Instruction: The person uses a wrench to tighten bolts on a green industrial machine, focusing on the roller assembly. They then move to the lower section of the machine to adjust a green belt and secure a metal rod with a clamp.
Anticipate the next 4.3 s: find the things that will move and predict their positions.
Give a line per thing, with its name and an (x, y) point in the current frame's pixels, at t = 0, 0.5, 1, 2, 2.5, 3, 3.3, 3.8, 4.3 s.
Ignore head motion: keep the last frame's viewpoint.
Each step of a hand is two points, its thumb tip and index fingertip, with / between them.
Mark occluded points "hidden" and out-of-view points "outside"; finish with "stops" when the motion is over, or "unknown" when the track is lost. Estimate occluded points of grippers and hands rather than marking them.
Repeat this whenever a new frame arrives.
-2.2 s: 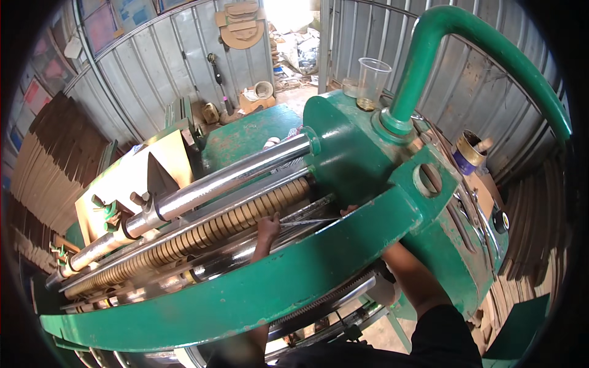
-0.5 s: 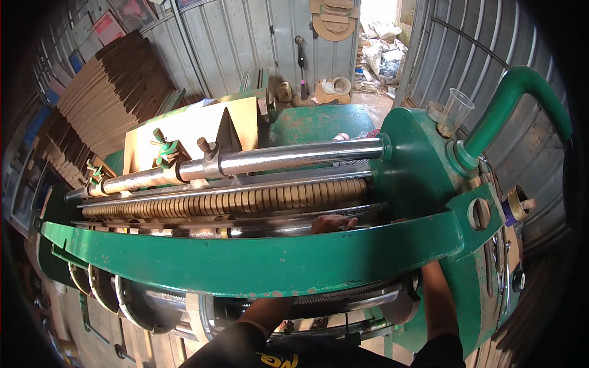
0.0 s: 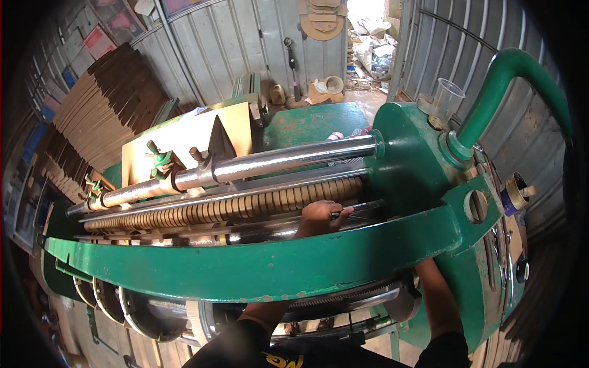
left hand: (350, 210)/(339, 215) (357, 197)/(350, 201) (331, 190)/(328, 196) (333, 189)/(333, 196) (331, 191)/(333, 197) (331, 190)/(332, 197) (332, 189)/(332, 196) (329, 188)/(327, 195) (326, 198)/(325, 200)
right hand: (396, 227)/(398, 215) (392, 234)/(395, 219) (386, 228)/(385, 224) (347, 211)/(351, 215) (344, 213)/(351, 219) (344, 210)/(348, 216) (347, 217)/(349, 219) (344, 217)/(346, 218) (343, 217)/(345, 219)

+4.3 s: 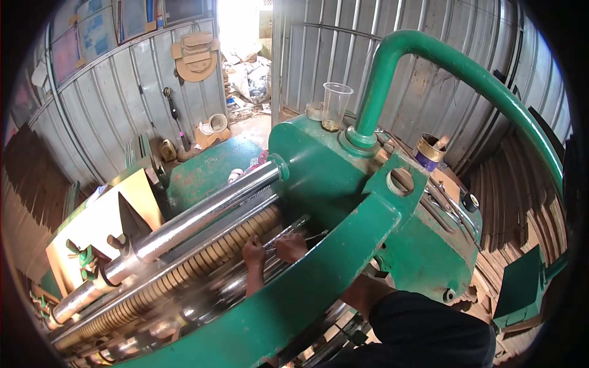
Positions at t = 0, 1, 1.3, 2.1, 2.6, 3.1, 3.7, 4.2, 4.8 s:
long silver combination wrench: (296, 243) (392, 225) (431, 214) (436, 201) stops
shiny open-jaw wrench: hidden (463, 214) (463, 214) (463, 214) (463, 214) hidden hidden hidden (450, 204)
left hand: (255, 235)/(255, 238) (266, 259)/(263, 261) (291, 267)/(279, 265) (280, 268)/(267, 267) (289, 270)/(277, 273) (284, 271)/(270, 270) (287, 274)/(271, 268) (286, 273)/(269, 270) (293, 274)/(278, 270)
right hand: (280, 246)/(282, 247) (315, 300)/(315, 298) (452, 235)/(452, 226) (436, 209)/(445, 183) (502, 230)/(526, 222) (465, 189)/(466, 164) (438, 202)/(441, 194) (443, 198)/(445, 197) (451, 208)/(453, 203)

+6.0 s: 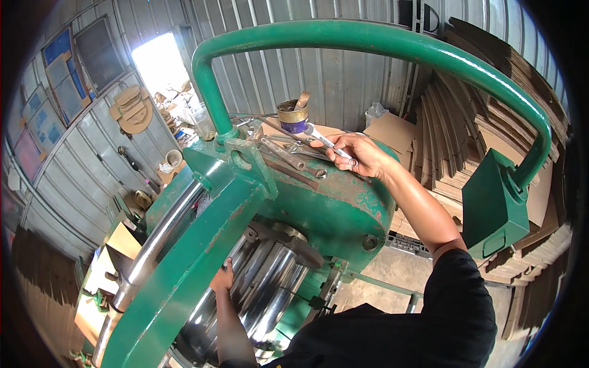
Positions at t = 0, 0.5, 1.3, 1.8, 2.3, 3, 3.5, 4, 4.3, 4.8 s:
shiny open-jaw wrench: (330, 145) (323, 131) (308, 149) (381, 244) outside outside (474, 336) (428, 305) (421, 328) outside
left hand: (228, 260)/(220, 264) (229, 260)/(221, 265) (231, 261)/(221, 262) (234, 257)/(221, 256) (233, 255)/(223, 252) (235, 257)/(223, 255) (279, 310)/(271, 301) outside outside outside
right hand: (337, 147)/(317, 145) (323, 136)/(318, 132) (305, 154)/(313, 146) (366, 234)/(371, 217) outside outside (472, 332)/(471, 331) (419, 308)/(421, 306) (410, 330)/(412, 330) outside

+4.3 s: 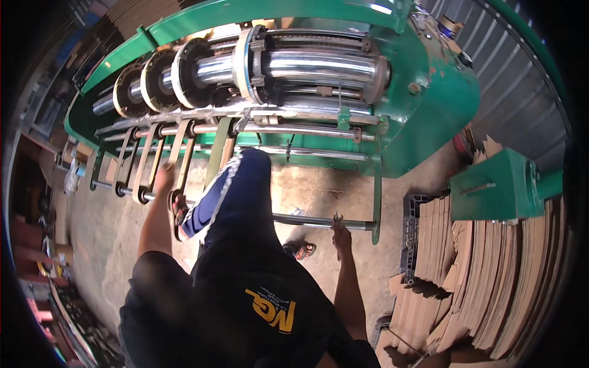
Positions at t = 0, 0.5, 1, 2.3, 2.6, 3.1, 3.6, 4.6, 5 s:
shiny open-jaw wrench: (339, 234) (239, 222) hidden (179, 165) (181, 165) (176, 166) (157, 165) (160, 165) (171, 164)
left hand: (172, 165)/(171, 165) (230, 207)/(239, 217) (222, 294)/(219, 301) (180, 164)/(182, 162) (180, 162)/(182, 167) (179, 163)/(180, 163) (159, 175)/(155, 169) (162, 173)/(160, 167) (174, 168)/(172, 165)
right hand: (334, 224)/(332, 230) (253, 224)/(255, 225) (245, 276)/(252, 279) (285, 133)/(289, 135) (290, 129)/(291, 130) (299, 121)/(300, 123) (295, 121)/(302, 114) (299, 119)/(302, 116) (285, 124)/(288, 124)

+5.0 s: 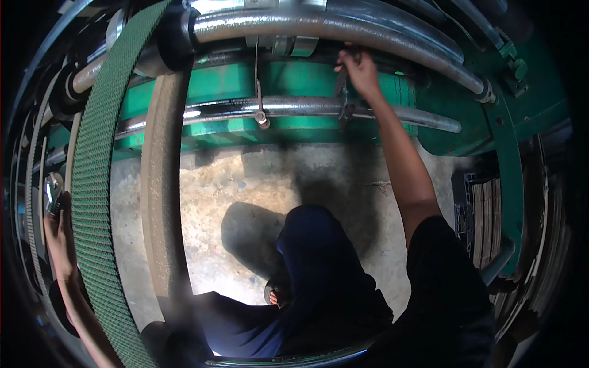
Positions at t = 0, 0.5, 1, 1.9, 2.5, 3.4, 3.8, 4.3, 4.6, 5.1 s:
shiny open-jaw wrench: (55, 201) (63, 197) (68, 199) (72, 194) (77, 206) (76, 201) (78, 202) (71, 207) (73, 202) (78, 196)
metal guide rod with clamp: (344, 96) (340, 99) (328, 99) (326, 105) (312, 107) (313, 103) (306, 107) (294, 108) stops
left hand: (61, 210)/(60, 201) (66, 210)/(66, 202) (70, 208)/(72, 204) (76, 208)/(77, 203) (82, 213)/(82, 205) (81, 210)/(83, 205) (81, 214)/(79, 203) (77, 209)/(78, 204) (77, 209)/(79, 200) (83, 206)/(83, 200)
right hand: (348, 51)/(346, 53) (343, 52)/(340, 67) (320, 50)/(323, 64) (310, 52)/(314, 61) (300, 55)/(298, 64) (298, 53)/(296, 69) (293, 54)/(288, 66) (286, 57)/(281, 69) (283, 55)/(279, 66) (277, 50)/(274, 63)

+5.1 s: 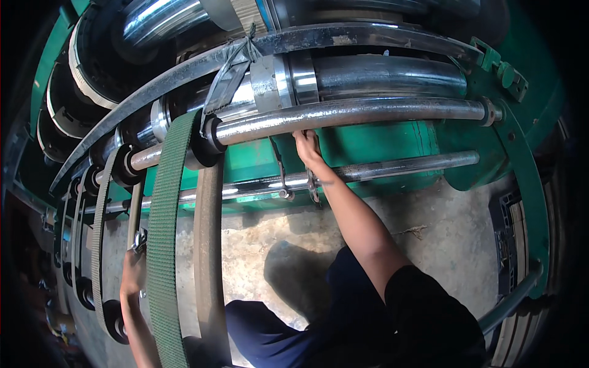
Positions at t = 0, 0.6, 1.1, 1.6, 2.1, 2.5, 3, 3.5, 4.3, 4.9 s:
shiny open-jaw wrench: (139, 247) (130, 255) (134, 253) (136, 250) stops
thin hex key: (324, 183) (324, 183) (312, 188) (256, 201) (291, 199) (218, 204) (262, 201) (266, 201) (261, 208) (265, 211)
left hand: (144, 254)/(143, 250) (135, 267)/(135, 259) (140, 266)/(138, 256) (140, 259)/(145, 258) (143, 259)/(147, 256) stops
right hand: (291, 129)/(292, 138) (312, 150)/(320, 151) (307, 167)/(317, 170) (294, 175)/(300, 177) (343, 192)/(349, 190) (289, 163)/(290, 169) (328, 177)/(326, 165) (316, 193)/(317, 183) (317, 187)/(319, 183) (324, 189)/(321, 184)

